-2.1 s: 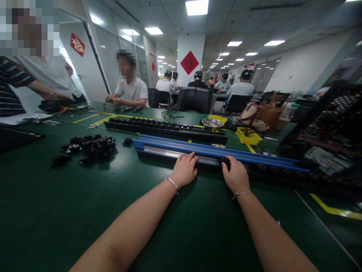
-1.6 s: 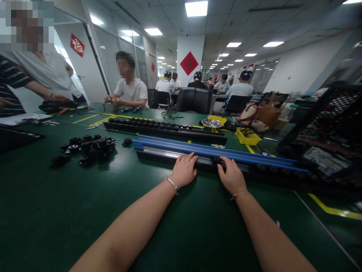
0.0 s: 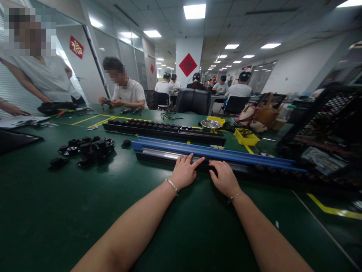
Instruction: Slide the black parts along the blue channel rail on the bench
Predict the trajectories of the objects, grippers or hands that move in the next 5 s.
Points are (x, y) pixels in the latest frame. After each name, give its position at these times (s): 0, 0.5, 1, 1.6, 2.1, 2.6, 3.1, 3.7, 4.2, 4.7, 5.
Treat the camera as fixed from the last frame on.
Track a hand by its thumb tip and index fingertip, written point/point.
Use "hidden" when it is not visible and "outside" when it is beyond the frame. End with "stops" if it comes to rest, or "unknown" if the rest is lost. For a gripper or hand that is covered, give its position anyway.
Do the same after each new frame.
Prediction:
small black plastic part: (204, 162) (200, 159) (197, 158) (193, 157) (192, 157) (189, 157) (187, 157) (186, 156) (184, 155) (182, 154) (181, 154)
left hand: (195, 172)/(204, 158) (195, 172)/(204, 159) (197, 173)/(205, 159) (196, 172)/(199, 159) (202, 170)/(198, 157) (199, 169)/(195, 156) (199, 167)/(193, 156) (197, 166)/(190, 155) (196, 164)/(189, 154) (192, 161)/(188, 153) (191, 160)/(187, 153)
right hand: (211, 171)/(208, 166) (208, 174)/(205, 171) (208, 176)/(205, 176) (211, 172)/(209, 163) (211, 171)/(209, 166) stops

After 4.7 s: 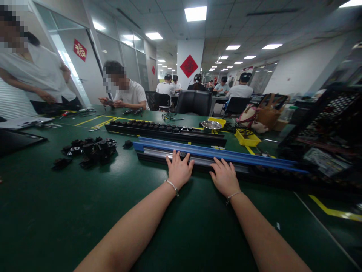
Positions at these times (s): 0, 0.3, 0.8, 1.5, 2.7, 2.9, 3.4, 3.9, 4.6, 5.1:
small black plastic part: (183, 155) (182, 155) (180, 154) (177, 154) (170, 153) (170, 154) (168, 153) (166, 152) (164, 151) (161, 151)

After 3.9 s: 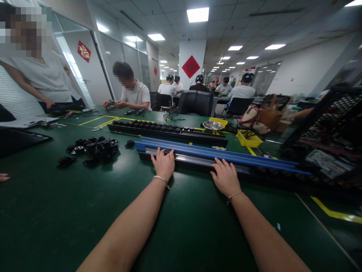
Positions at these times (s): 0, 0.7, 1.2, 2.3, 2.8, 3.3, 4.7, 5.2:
small black plastic part: (167, 152) (165, 151) (162, 150) (156, 150) (152, 149) (149, 148) hidden (138, 146)
left hand: (172, 153)/(173, 152) (169, 153)/(172, 151) (167, 152)/(169, 151) (161, 151)/(161, 149) (157, 149)/(158, 148) (153, 148)/(153, 148) unknown

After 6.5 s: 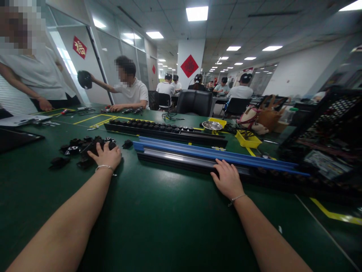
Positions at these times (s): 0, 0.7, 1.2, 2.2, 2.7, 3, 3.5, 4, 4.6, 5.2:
small black plastic part: hidden (262, 172) (258, 171) (254, 170) (247, 168) (245, 169) (242, 168) (240, 168) (238, 168) (234, 168)
left hand: (120, 150)/(119, 148) (124, 152)/(124, 153) (162, 156)/(164, 146) (195, 168)/(191, 157) (193, 168)/(188, 164) stops
right hand: (213, 172)/(213, 168) (258, 171)/(262, 168) (255, 171)/(258, 168) (250, 168)/(254, 166) (243, 168)/(247, 164) (241, 167)/(245, 164) (240, 167)/(242, 163) (237, 166)/(240, 163) (234, 166)/(237, 162) (231, 166)/(233, 161)

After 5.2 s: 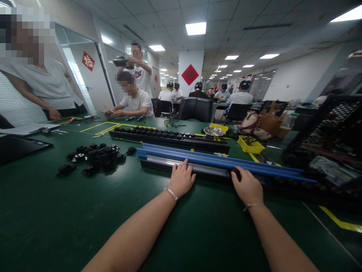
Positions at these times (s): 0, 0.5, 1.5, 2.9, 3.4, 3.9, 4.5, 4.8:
small black plastic part: (238, 175) (237, 174) (234, 173) (230, 172) (227, 172) (224, 171) stops
right hand: (234, 172)/(236, 168) (233, 172)/(235, 168) (231, 172)/(233, 168) (229, 172)/(229, 167) (227, 173)/(227, 166) (226, 173)/(225, 166) stops

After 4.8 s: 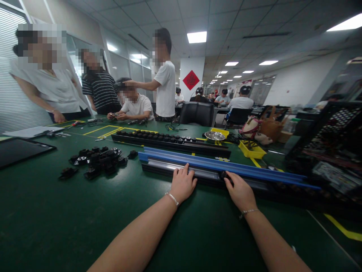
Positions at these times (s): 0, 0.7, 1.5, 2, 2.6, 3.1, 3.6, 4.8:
small black plastic part: (223, 176) (223, 176) (219, 175) (218, 175) (215, 174) (213, 174) (211, 173) (207, 173)
right hand: (226, 178)/(225, 172) (226, 178)/(225, 172) (223, 178)/(221, 171) (221, 179)/(219, 171) (219, 180)/(216, 171) (218, 180)/(215, 171) (215, 182)/(213, 171) (212, 184)/(209, 178)

